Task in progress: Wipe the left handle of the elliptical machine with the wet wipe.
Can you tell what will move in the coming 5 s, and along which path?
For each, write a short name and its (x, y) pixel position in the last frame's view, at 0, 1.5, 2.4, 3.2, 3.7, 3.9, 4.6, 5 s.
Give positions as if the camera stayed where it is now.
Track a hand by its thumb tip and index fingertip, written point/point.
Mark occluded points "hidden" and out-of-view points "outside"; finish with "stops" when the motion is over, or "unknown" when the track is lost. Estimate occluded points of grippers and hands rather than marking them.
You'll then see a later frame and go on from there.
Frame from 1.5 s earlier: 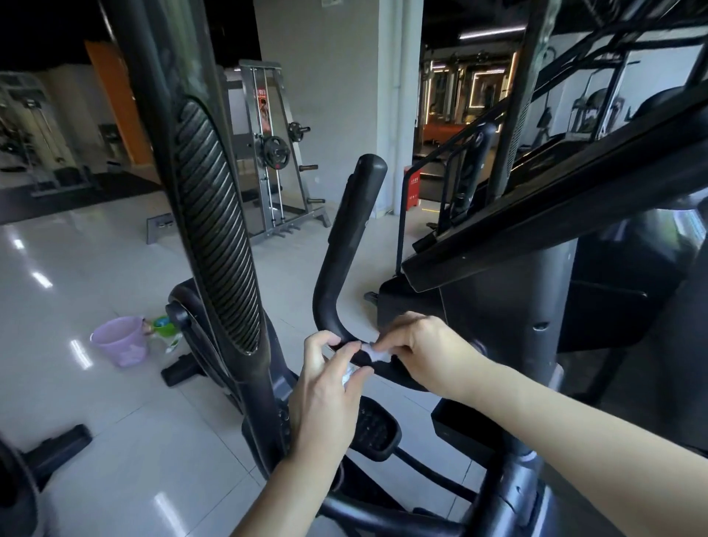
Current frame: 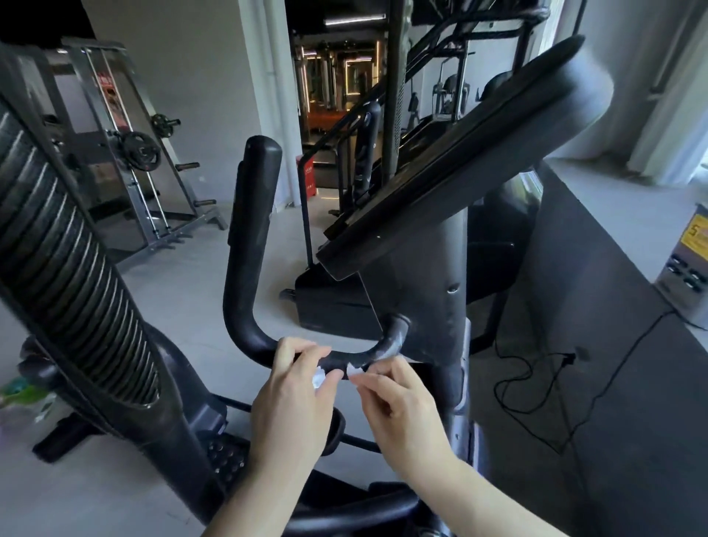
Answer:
small white wet wipe: (354, 371) (397, 342) (372, 347) (357, 373) (402, 325) (390, 348) (402, 342) (381, 371)
crumpled white wipe wad: (319, 378) (320, 376) (320, 377) (323, 373) (340, 370) (342, 370) (342, 373) (339, 375)
left hand: (337, 369)/(327, 350) (336, 370)/(326, 351) (337, 370)/(326, 350) (335, 369)/(338, 353) (356, 364)/(352, 352) (356, 363)/(351, 352) (358, 367)/(352, 355) (355, 369)/(352, 355)
right hand: (362, 382)/(353, 377) (408, 340)/(402, 343) (387, 352)/(379, 347) (370, 380)/(364, 383) (410, 342)/(400, 323) (403, 365)/(389, 349) (402, 367)/(394, 339) (378, 374)/(386, 388)

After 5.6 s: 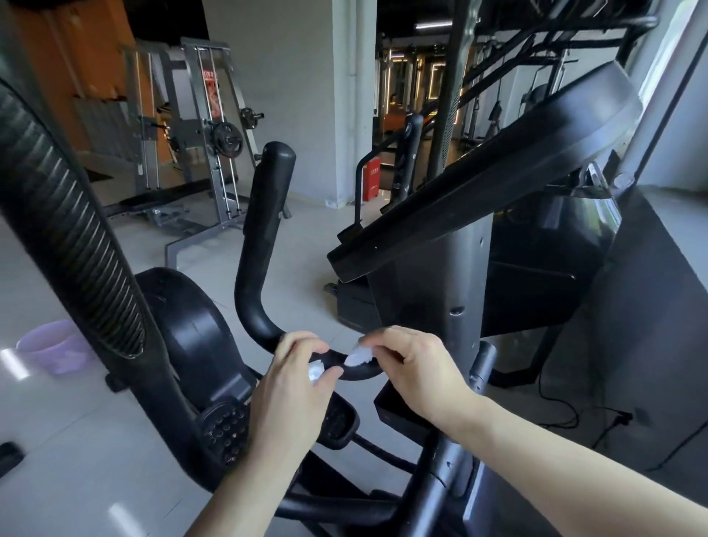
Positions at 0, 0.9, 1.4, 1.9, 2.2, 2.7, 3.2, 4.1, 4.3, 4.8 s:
small white wet wipe: (358, 355) (366, 348) (363, 351) (383, 378) (392, 378) (396, 374) (391, 330) (394, 358) (403, 360) (380, 375)
crumpled white wipe wad: (315, 370) (311, 371) (315, 371) (328, 380) (353, 386) (371, 373) (372, 319) (371, 336) (377, 346) (325, 369)
left hand: (339, 369)/(326, 352) (332, 368)/(320, 355) (333, 369)/(325, 357) (350, 373)/(343, 365) (402, 370)/(388, 369) (396, 362)/(398, 359) (388, 323)/(385, 335) (398, 346)/(392, 352) (411, 350)/(409, 349) (346, 366)/(344, 355)
right hand: (381, 347)/(363, 346) (390, 355)/(363, 352) (384, 340)/(364, 348) (401, 371)/(385, 374) (400, 370)/(393, 373) (405, 383)/(396, 372) (421, 364)/(406, 359) (415, 363)/(408, 351) (413, 361)/(407, 353) (389, 382)/(384, 380)

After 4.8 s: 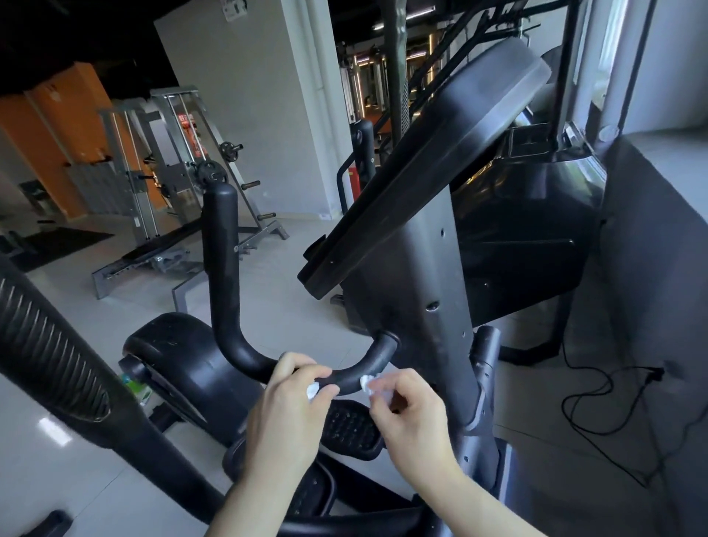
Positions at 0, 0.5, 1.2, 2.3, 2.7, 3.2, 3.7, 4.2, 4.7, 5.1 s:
small white wet wipe: (370, 385) (362, 390) (322, 378) (230, 264) (241, 284) (264, 366) (326, 376) (423, 379) (556, 345) (554, 316)
crumpled white wipe wad: (313, 390) (299, 399) (280, 398) (195, 314) (213, 353) (242, 389) (284, 413) (395, 410) (534, 361) (541, 331)
left hand: (333, 383)/(330, 372) (322, 392)/(315, 377) (291, 385)/(287, 369) (208, 301)/(221, 292) (221, 342)/(214, 315) (253, 376)/(229, 348) (301, 414)/(292, 380) (420, 396)/(412, 369) (545, 343)/(554, 350) (559, 319)/(552, 314)
right hand: (380, 390)/(372, 389) (369, 393)/(367, 399) (342, 375)/(328, 388) (246, 271)/(237, 270) (253, 290)/(244, 283) (285, 351)/(273, 373) (355, 366)/(336, 387) (435, 371)/(433, 371) (549, 327)/(557, 330) (551, 307)/(543, 307)

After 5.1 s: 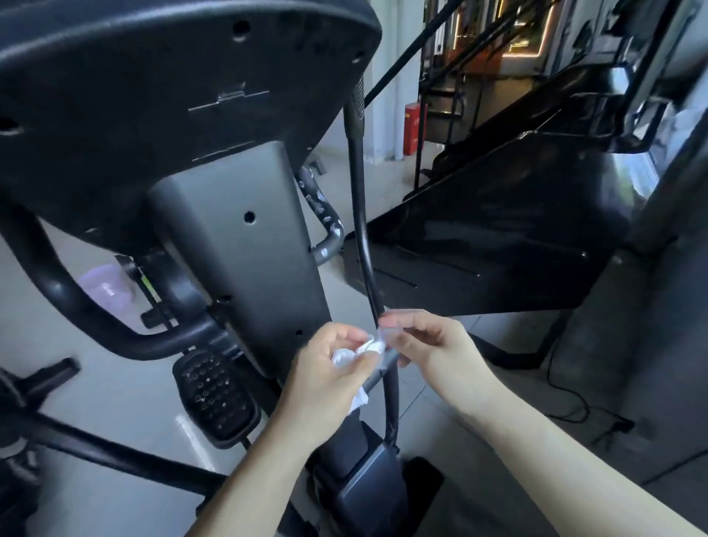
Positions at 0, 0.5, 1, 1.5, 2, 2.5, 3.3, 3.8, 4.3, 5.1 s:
small white wet wipe: (379, 345) (422, 270) (433, 220) (396, 179) (359, 132) (315, 70) (301, 98) (288, 78) (297, 90) (290, 76)
crumpled white wipe wad: (344, 359) (413, 264) (411, 210) (385, 180) (354, 137) (306, 96) (274, 70) stops
left hand: (375, 350)/(370, 343) (417, 267)/(420, 258) (428, 197)/(418, 215) (392, 170)/(402, 173) (359, 122)/(361, 130) (310, 77)/(288, 64) (270, 55)/(276, 41) (265, 48)/(273, 36) (268, 47)/(280, 33) (267, 50)/(277, 40)
right hand: (391, 333)/(381, 331) (425, 268)/(422, 259) (433, 218)/(430, 218) (391, 180)/(391, 173) (359, 135)/(355, 129) (321, 71)/(320, 59) (294, 101)/(306, 104) (288, 85)/(293, 85) (294, 96)/(304, 97) (287, 86)/(300, 86)

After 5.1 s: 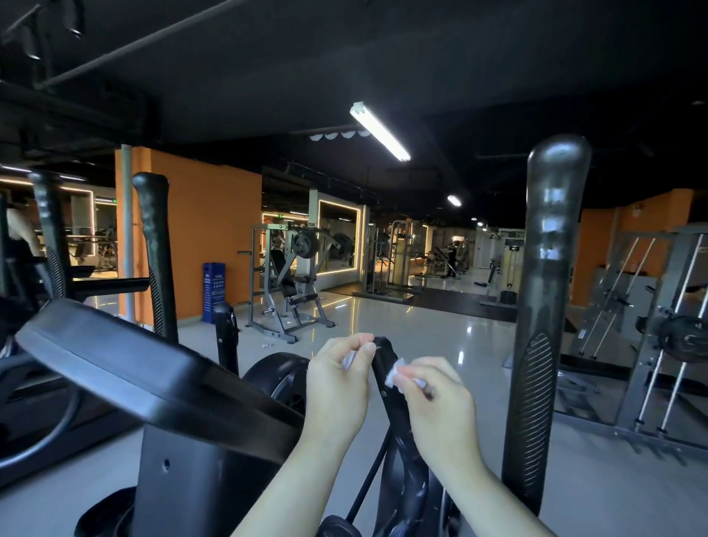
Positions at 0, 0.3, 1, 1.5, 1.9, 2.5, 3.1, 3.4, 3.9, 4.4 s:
small white wet wipe: (398, 373) (391, 355) (398, 389) (399, 397) (399, 381) (415, 388) (403, 376) (413, 385) (410, 382) (405, 386)
crumpled white wipe wad: (348, 359) (348, 358) (348, 358) (355, 372) (365, 390) stops
left hand: (368, 343)/(378, 339) (367, 343)/(377, 339) (368, 341)/(376, 335) (359, 372)/(376, 338) (368, 392)/(381, 340) stops
right hand: (398, 380)/(389, 390) (389, 360)/(383, 366) (394, 397)/(389, 401) (396, 405)/(391, 411) (395, 385)/(389, 390) (411, 387)/(407, 393) (402, 368)/(397, 385) (408, 380)/(408, 399) (403, 378)/(399, 392) (403, 380)/(399, 396)

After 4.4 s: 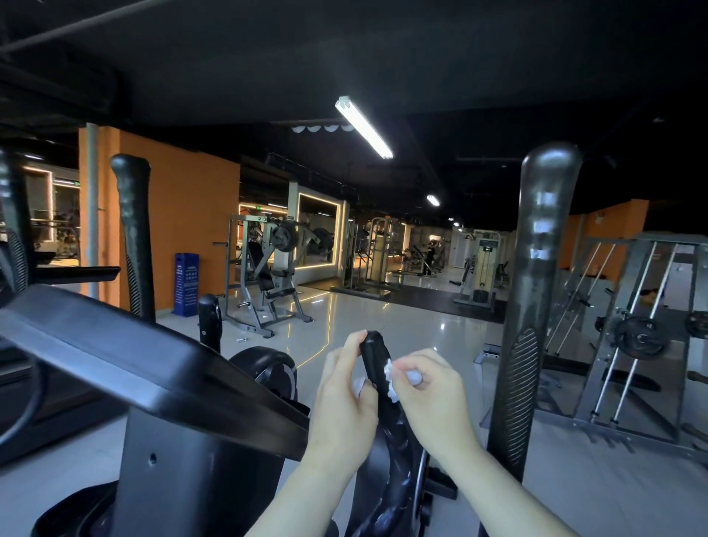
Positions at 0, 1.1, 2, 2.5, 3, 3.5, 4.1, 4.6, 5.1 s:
small white wet wipe: (396, 379) (400, 378) (398, 404) (400, 388) (402, 392) (394, 379) (399, 389) (401, 400) (402, 384)
crumpled white wipe wad: (358, 385) (359, 386) (360, 385) (370, 429) (353, 361) (353, 360) (352, 359) (359, 395) (358, 405)
left hand: (362, 389)/(377, 334) (362, 390)/(374, 332) (365, 386)/(377, 332) (388, 415)/(387, 383) (374, 349)/(377, 336) (374, 348)/(374, 335) (375, 346)/(376, 337) (383, 385)/(354, 350) (384, 395)/(365, 387)
right hand: (393, 373)/(391, 388) (396, 370)/(395, 381) (394, 404)/(394, 416) (414, 396)/(402, 383) (399, 395)/(391, 404) (386, 392)/(381, 393) (395, 399)/(385, 397) (394, 408)/(393, 409) (403, 395)/(396, 389)

